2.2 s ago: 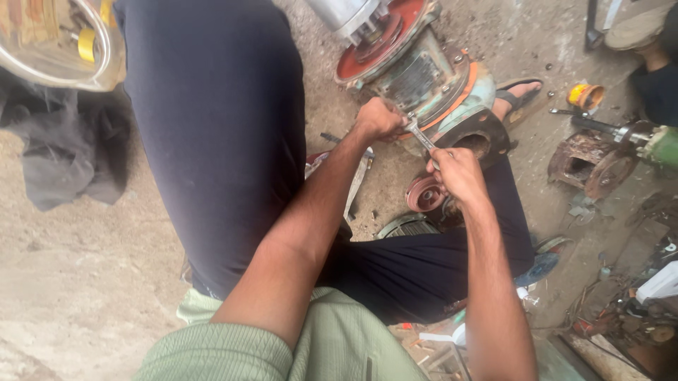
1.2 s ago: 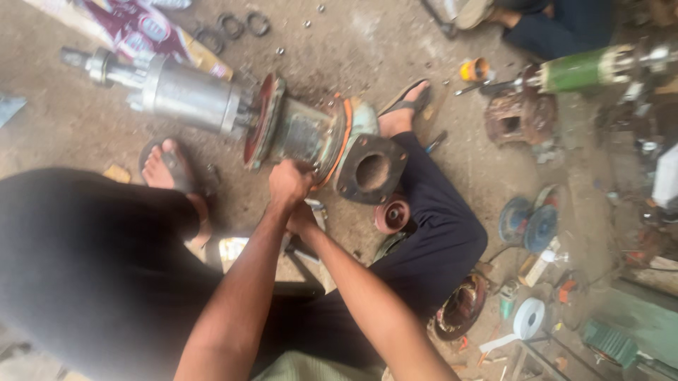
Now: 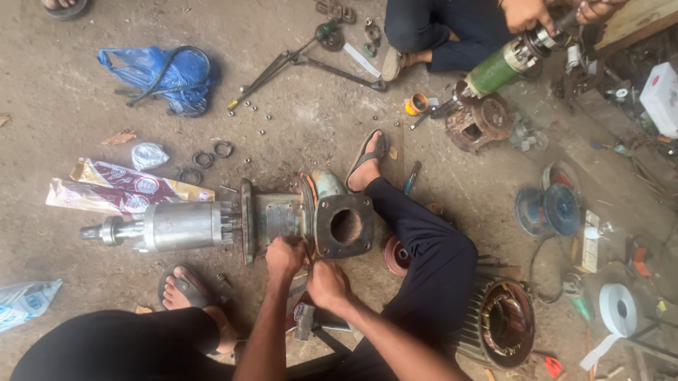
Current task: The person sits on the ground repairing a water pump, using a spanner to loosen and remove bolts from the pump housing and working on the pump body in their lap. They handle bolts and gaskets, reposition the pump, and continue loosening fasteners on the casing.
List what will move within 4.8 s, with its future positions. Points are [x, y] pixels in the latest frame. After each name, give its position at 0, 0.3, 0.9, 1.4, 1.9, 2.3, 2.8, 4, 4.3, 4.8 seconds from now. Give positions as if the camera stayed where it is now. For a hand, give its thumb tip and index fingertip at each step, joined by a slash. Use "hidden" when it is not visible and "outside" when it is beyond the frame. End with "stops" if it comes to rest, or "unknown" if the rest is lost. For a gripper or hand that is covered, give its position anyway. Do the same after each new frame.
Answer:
left hand: [305, 241]/[302, 242] [302, 245]/[298, 239] [300, 233]/[296, 236] [294, 224]/[300, 240] [298, 223]/[305, 243] stops
right hand: [312, 274]/[317, 279] [291, 295]/[301, 294] [326, 281]/[327, 288] [334, 264]/[337, 274] [328, 262]/[329, 272] [319, 276]/[322, 279] [327, 274]/[327, 282] [326, 268]/[332, 269] [322, 263]/[331, 268] [305, 271]/[310, 272]

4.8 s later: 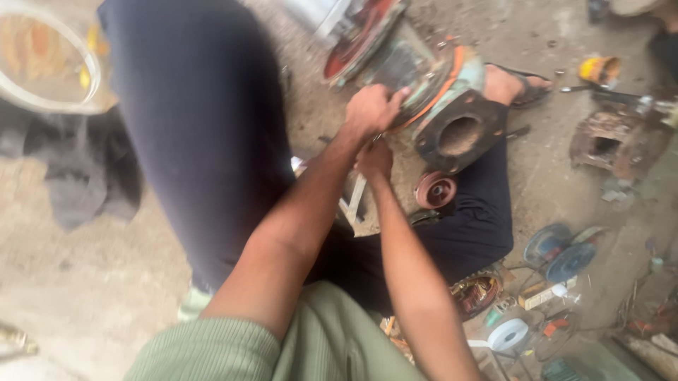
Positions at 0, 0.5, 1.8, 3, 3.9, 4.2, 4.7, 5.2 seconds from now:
steel spanner: [378, 138] [401, 143] hidden [376, 138] [408, 124] [406, 122] [395, 127] [389, 134]
right hand: [365, 137]/[366, 140] [400, 151]/[403, 156] [341, 144]/[345, 147] [352, 148]/[352, 143] [409, 145]/[400, 143] [405, 142]/[396, 140] [384, 147]/[379, 143] [377, 158]/[371, 152]

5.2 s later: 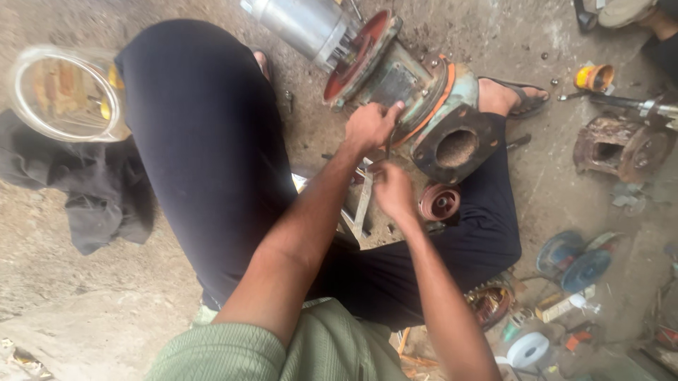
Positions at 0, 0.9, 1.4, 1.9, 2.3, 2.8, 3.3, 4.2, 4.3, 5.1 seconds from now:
steel spanner: [388, 148] [381, 152] [394, 141] [400, 141] [406, 142] [376, 154] [404, 146] [405, 132] [403, 131] [406, 143]
right hand: [377, 172]/[372, 167] [360, 169]/[357, 167] [379, 171]/[369, 162] [337, 172]/[340, 161] [410, 162]/[402, 161] [350, 167]/[348, 161] [408, 175]/[398, 172] [417, 141]/[406, 141] [413, 141]/[404, 141] [414, 160]/[404, 160]

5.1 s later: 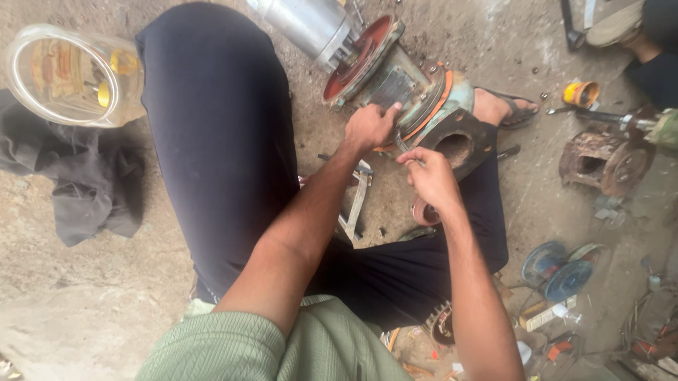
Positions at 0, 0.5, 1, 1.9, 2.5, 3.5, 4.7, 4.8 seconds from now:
steel spanner: [403, 146] [406, 129] [385, 144] [406, 133] hidden [404, 138] [401, 149] [403, 146]
right hand: [410, 163]/[400, 163] [417, 131]/[408, 135] [366, 169]/[362, 171] [420, 136]/[412, 139] [343, 166]/[350, 172] [416, 147]/[409, 147] [395, 172]/[386, 169] [402, 170]/[393, 167]

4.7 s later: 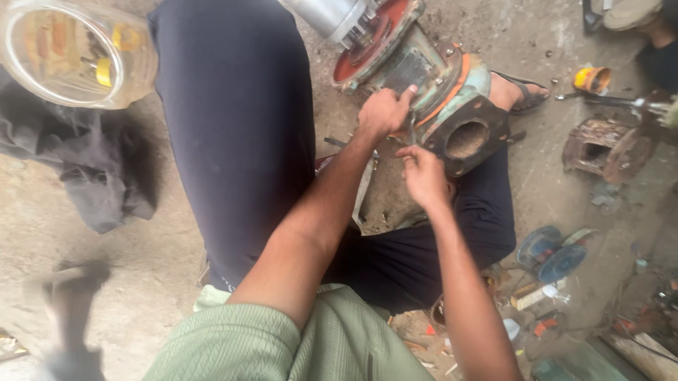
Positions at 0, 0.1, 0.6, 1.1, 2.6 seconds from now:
right hand: [405, 157]/[395, 153] [413, 155]/[403, 152] [370, 147]/[367, 144] [403, 163]/[392, 157] [404, 152]/[393, 148]

